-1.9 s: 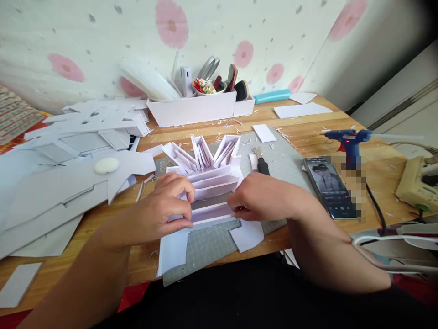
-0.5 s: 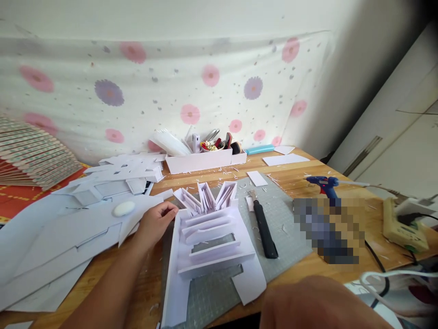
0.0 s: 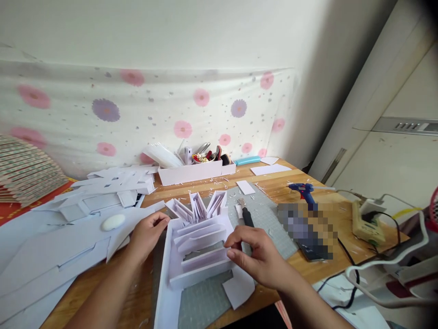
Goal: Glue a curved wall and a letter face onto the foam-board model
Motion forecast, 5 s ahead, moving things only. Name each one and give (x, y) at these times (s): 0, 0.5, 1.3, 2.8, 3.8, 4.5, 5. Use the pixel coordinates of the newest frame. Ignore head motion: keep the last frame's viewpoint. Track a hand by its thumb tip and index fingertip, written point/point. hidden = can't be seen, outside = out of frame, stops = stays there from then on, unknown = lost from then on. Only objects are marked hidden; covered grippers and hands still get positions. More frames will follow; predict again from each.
flat cut-out foam letter face: (118, 179) (118, 179) (118, 179) (106, 146) (111, 184) stops
large white foam-board sheet: (72, 245) (72, 245) (72, 245) (72, 245) (74, 246) (77, 223) (70, 228)
right hand: (225, 254)/(227, 257) (235, 227)/(235, 231) (244, 219)/(243, 219) (133, 156)/(136, 155) (237, 243)/(229, 234) (291, 298)/(280, 287) (128, 269)/(134, 261)

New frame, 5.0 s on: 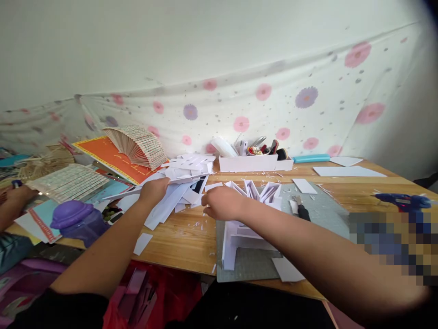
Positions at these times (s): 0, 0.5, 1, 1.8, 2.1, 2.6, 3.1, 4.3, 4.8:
foam-board letter model with raised walls: (248, 232) (248, 232) (248, 232) (248, 232) (248, 232) (248, 232) (244, 201) (249, 192) (249, 192)
long white foam-board strip: hidden (191, 193) (234, 197) (300, 226) (311, 240) (356, 263) (334, 254) (238, 219) (242, 226)
left hand: (169, 183)/(168, 184) (166, 184)/(166, 187) (169, 194)/(171, 195) (267, 169)/(248, 152) (301, 182)/(275, 164) (230, 237)/(224, 219) (213, 196)/(217, 194) unknown
right hand: (208, 210)/(209, 209) (199, 201)/(199, 191) (276, 202)/(277, 200) outside/(326, 280) (318, 278)/(306, 226) (347, 251)/(337, 225) (324, 243)/(316, 221) (293, 183)/(289, 171) (282, 196)/(280, 199)

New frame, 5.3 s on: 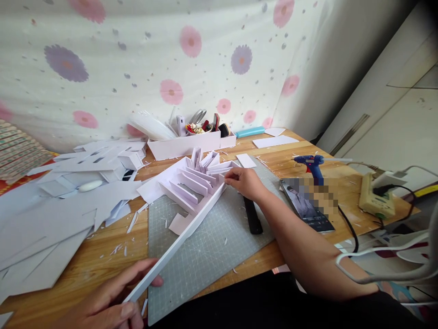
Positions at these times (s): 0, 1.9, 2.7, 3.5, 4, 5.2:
long white foam-board strip: (185, 236) (179, 242) (179, 249) (178, 242) (182, 232) (169, 219)
right hand: (227, 181)/(224, 182) (224, 180)/(219, 177) (213, 197)/(204, 193) (190, 237)/(193, 232) (193, 235)/(193, 234) (197, 224)/(184, 207)

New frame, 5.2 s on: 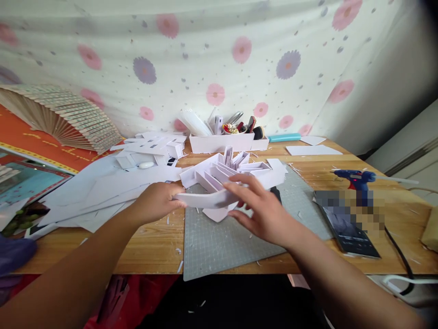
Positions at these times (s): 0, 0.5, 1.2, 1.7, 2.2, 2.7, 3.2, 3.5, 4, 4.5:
long white foam-board strip: (209, 200) (219, 158) (218, 159) (229, 167) (229, 173) (228, 173) (255, 212) (256, 219) stops
black utility knife: (276, 195) (276, 204) (256, 232) (243, 228) (240, 223) (236, 234) (249, 264) (246, 267) (257, 268) (255, 267)
left hand: (187, 205)/(181, 208) (200, 200)/(200, 193) (215, 205)/(212, 196) (216, 219)/(217, 205) (215, 222)/(215, 207) (209, 230)/(212, 218) (228, 250)/(225, 259) (223, 249)/(216, 262) (223, 250)/(217, 264) (224, 249)/(215, 261)
right hand: (234, 208)/(226, 191) (266, 216)/(269, 204) (260, 243)/(244, 218) (246, 235)/(239, 235) (242, 229)/(236, 227) (236, 239)/(229, 231) (258, 284)/(244, 245) (261, 287)/(237, 249) (274, 301)/(237, 251) (262, 288)/(237, 252)

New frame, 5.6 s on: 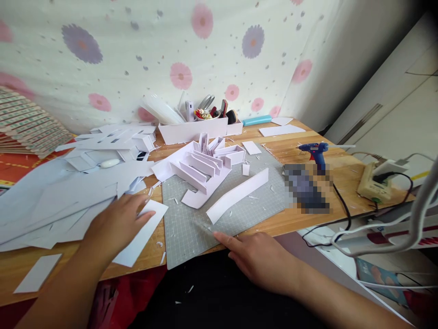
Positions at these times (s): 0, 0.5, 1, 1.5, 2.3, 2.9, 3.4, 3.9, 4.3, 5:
long white foam-board strip: (237, 195) (225, 196) (205, 203) (239, 270) (199, 196) (205, 197) (206, 191) stops
black utility knife: (222, 238) (273, 188) (266, 175) (276, 184) stops
right hand: (233, 256)/(215, 232) (277, 196)/(271, 177) (253, 178)/(254, 161) (227, 193)/(232, 214) (230, 172)/(231, 157) (212, 196)/(215, 187) (202, 199)/(213, 187) (204, 198)/(214, 185) (202, 193)/(215, 184) (202, 192)/(212, 181)

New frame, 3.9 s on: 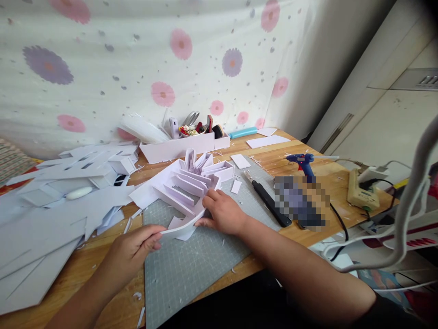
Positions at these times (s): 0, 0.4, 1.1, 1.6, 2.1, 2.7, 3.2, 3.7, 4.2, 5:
long white foam-board strip: (192, 221) (194, 218) (190, 219) (187, 224) (188, 227) (186, 232) stops
left hand: (162, 235)/(166, 235) (164, 233)/(164, 238) (164, 231)/(164, 238) (170, 228)/(177, 236) (177, 231)/(174, 241) (174, 235)/(168, 243) (178, 237)/(171, 244) (177, 234)/(174, 242) (176, 232)/(176, 237) (178, 231)/(175, 238)
right hand: (192, 228)/(204, 210) (189, 224)/(204, 208) (189, 222)/(201, 205) (190, 224)/(202, 206) (190, 224)/(202, 206) (190, 221)/(203, 206) stops

